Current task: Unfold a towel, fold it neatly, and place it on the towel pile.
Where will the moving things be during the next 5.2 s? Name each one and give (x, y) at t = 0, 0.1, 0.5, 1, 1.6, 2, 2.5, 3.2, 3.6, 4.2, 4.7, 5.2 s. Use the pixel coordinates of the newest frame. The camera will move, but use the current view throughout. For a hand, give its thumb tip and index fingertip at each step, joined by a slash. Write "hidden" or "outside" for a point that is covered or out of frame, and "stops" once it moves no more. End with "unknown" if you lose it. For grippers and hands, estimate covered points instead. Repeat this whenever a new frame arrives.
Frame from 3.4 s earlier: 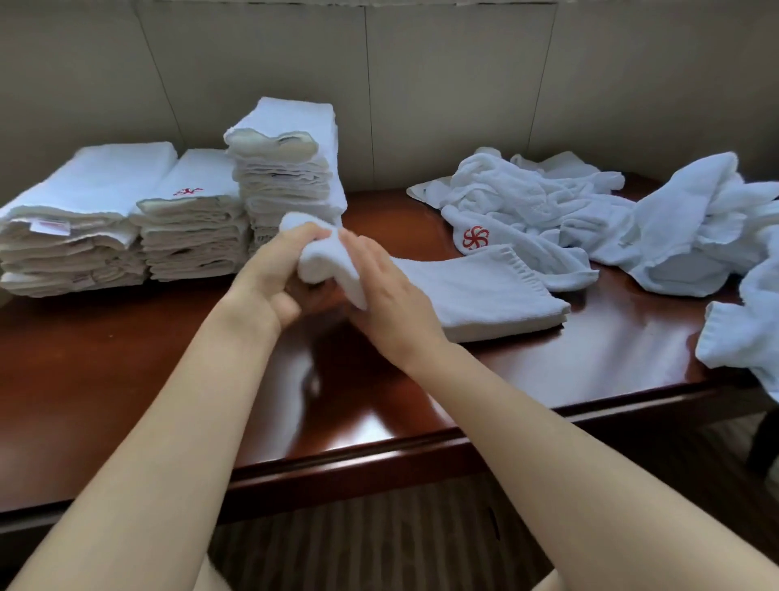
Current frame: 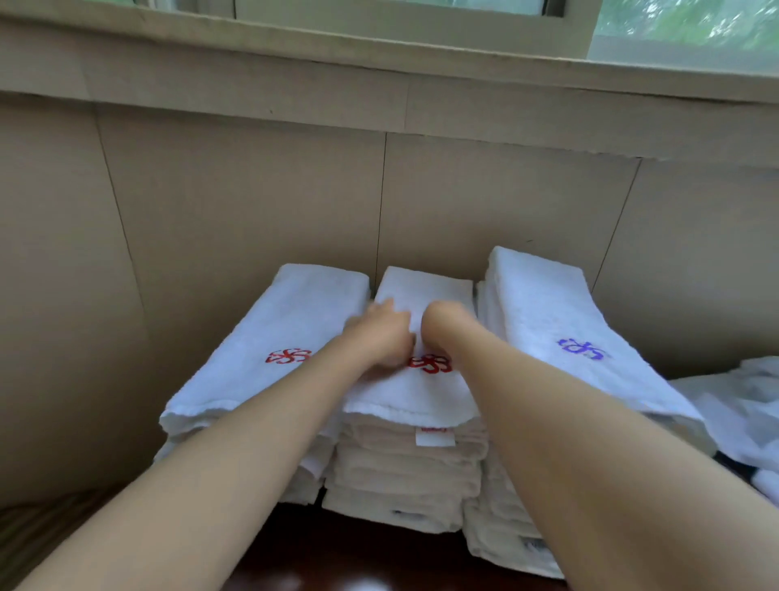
white towel with red flower logo: outside outside outside outside outside outside outside outside outside outside outside (437, 567)
left hand: (407, 326)/(399, 311) (395, 350)/(388, 349) (422, 489)/(418, 497) outside outside outside outside outside outside outside outside outside

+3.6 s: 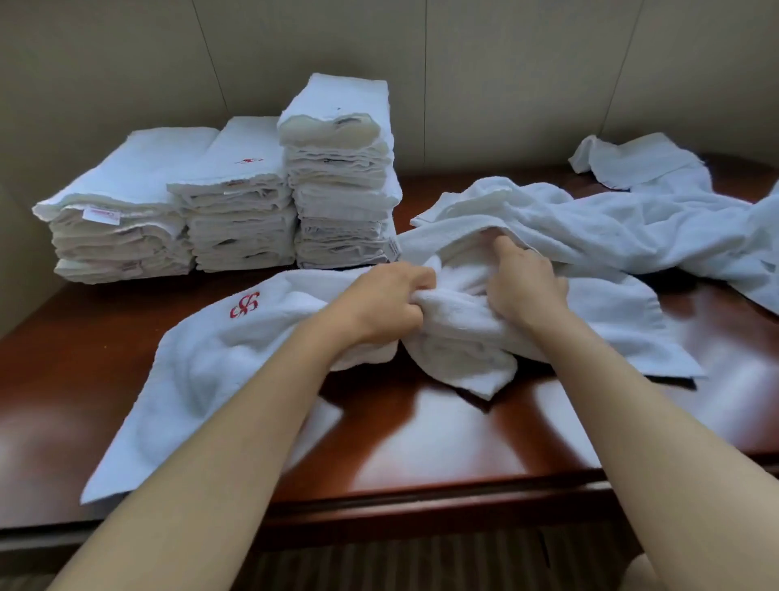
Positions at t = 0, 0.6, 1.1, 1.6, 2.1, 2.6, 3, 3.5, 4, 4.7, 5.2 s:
white towel with red flower logo: (408, 311) (400, 321) (351, 307) (296, 296) (225, 255) (239, 365) (290, 350) (284, 341) (340, 321) (302, 377) (252, 388)
white towel with blue flower logo: (560, 225) (560, 225) (560, 225) (560, 225) (560, 225) (485, 249) (542, 223) (514, 222) stops
left hand: (416, 309)/(425, 302) (426, 331)/(416, 322) (347, 284)/(338, 297) (183, 365)/(184, 307) outside (313, 350)/(312, 290) (414, 325)/(412, 293) (335, 294)/(344, 291) (208, 361)/(188, 365) (17, 410)/(34, 399) outside
right hand: (506, 271)/(490, 237) (457, 271)/(435, 271) (383, 341)/(383, 283) (408, 286)/(408, 246) (274, 203)/(265, 205) (358, 269)/(363, 289) (488, 257)/(494, 244) (388, 324)/(407, 279) (314, 322)/(297, 305) (171, 351)/(164, 341) (127, 295)/(124, 254)

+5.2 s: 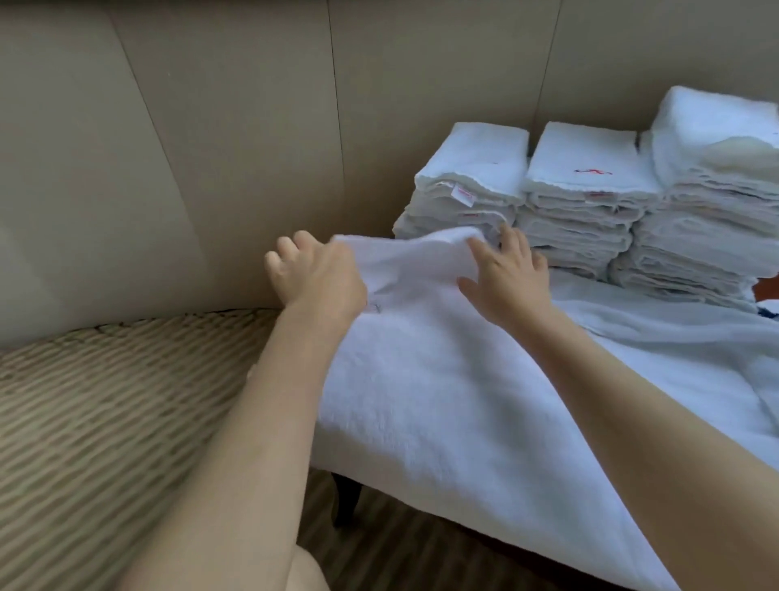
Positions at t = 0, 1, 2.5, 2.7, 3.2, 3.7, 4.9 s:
white towel with red flower logo: (511, 396) (565, 421) (678, 445) (677, 444) (708, 450) (778, 511) (753, 457)
left hand: (344, 276)/(334, 266) (585, 346)/(580, 335) outside outside outside outside outside
right hand: (468, 274)/(473, 236) (617, 350)/(613, 336) outside outside outside outside outside

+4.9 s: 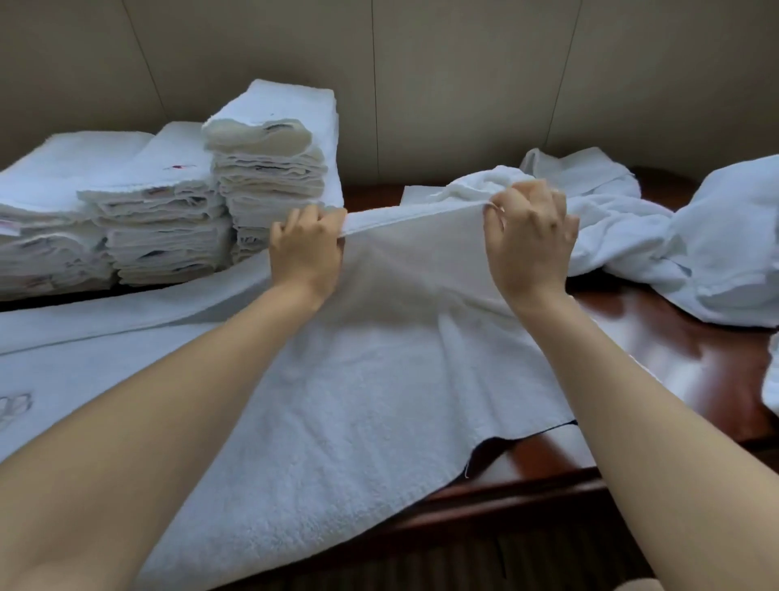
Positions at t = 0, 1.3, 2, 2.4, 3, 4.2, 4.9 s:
white towel with red flower logo: (329, 372) (324, 385) (322, 427) (313, 436) (311, 417) (257, 442) (221, 433)
left hand: (330, 228)/(337, 215) (332, 201)/(350, 206) (351, 322)/(359, 326) (269, 354)/(305, 328) (39, 373)/(68, 352) outside (194, 375)/(213, 354)
right hand: (497, 203)/(496, 209) (537, 221)/(531, 229) (604, 310)/(573, 302) (530, 345)/(507, 307) (199, 376)/(183, 354) (140, 344)/(160, 319) (307, 343)/(316, 300)

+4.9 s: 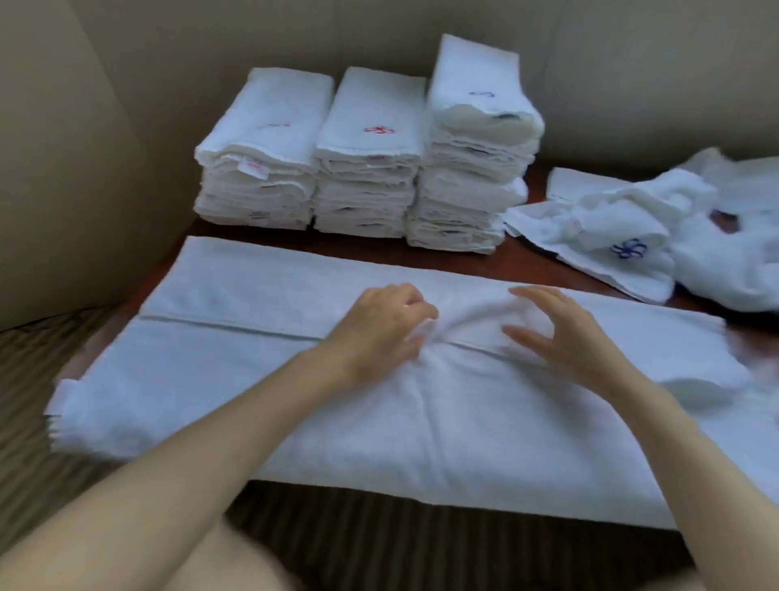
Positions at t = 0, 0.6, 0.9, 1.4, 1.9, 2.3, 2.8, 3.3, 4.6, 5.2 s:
white towel with red flower logo: (426, 384) (450, 387) (451, 394) (458, 396) (454, 392) (455, 388) (455, 385) (455, 385) (472, 392) (433, 318)
left hand: (414, 335)/(418, 317) (498, 347)/(507, 347) (517, 362)/(526, 344) (570, 351)/(543, 355) (553, 377)/(552, 372) (542, 351)/(528, 318) (433, 320)/(429, 296) (222, 332)/(205, 303) (159, 338)/(194, 337) (175, 229)/(197, 238)
right hand: (499, 328)/(504, 289) outside/(768, 364) (746, 380)/(741, 369) outside/(778, 350) (764, 373)/(765, 359) (720, 359)/(713, 331) (474, 321)/(468, 290) (375, 354)/(366, 319) (343, 404)/(331, 401) (384, 258)/(380, 254)

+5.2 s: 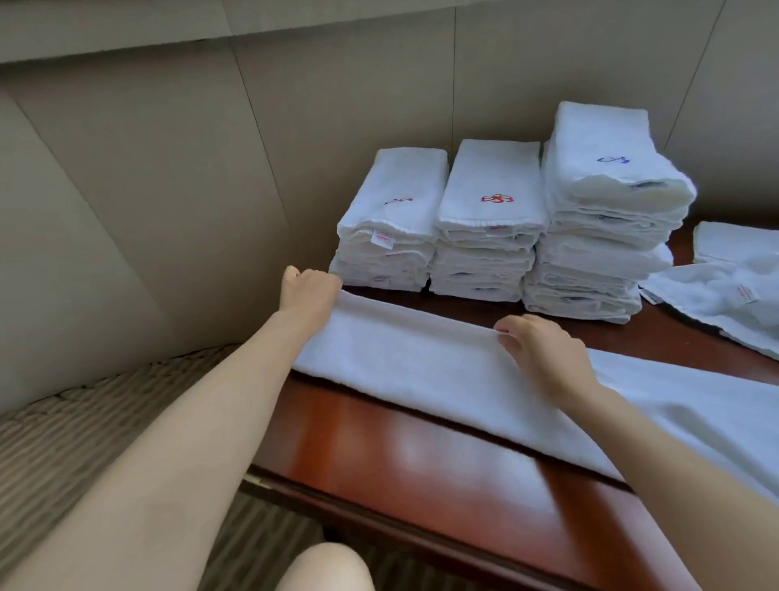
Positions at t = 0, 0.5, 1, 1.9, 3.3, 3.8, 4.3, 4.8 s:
white towel with red flower logo: (560, 396) (577, 413) (545, 402) (555, 399) (545, 391) (507, 379) (503, 377) (538, 405)
left hand: (315, 293)/(330, 300) (581, 377)/(573, 372) (706, 383)/(684, 382) (693, 335)/(659, 348) (317, 336)/(290, 336) (278, 333)/(286, 325) (296, 338)/(282, 346) (394, 261)/(361, 209)
right hand: (504, 327)/(498, 322) (625, 390)/(617, 368) outside outside (461, 376)/(452, 354) (391, 358)/(392, 351) (365, 383)/(373, 356) (381, 310)/(397, 282)

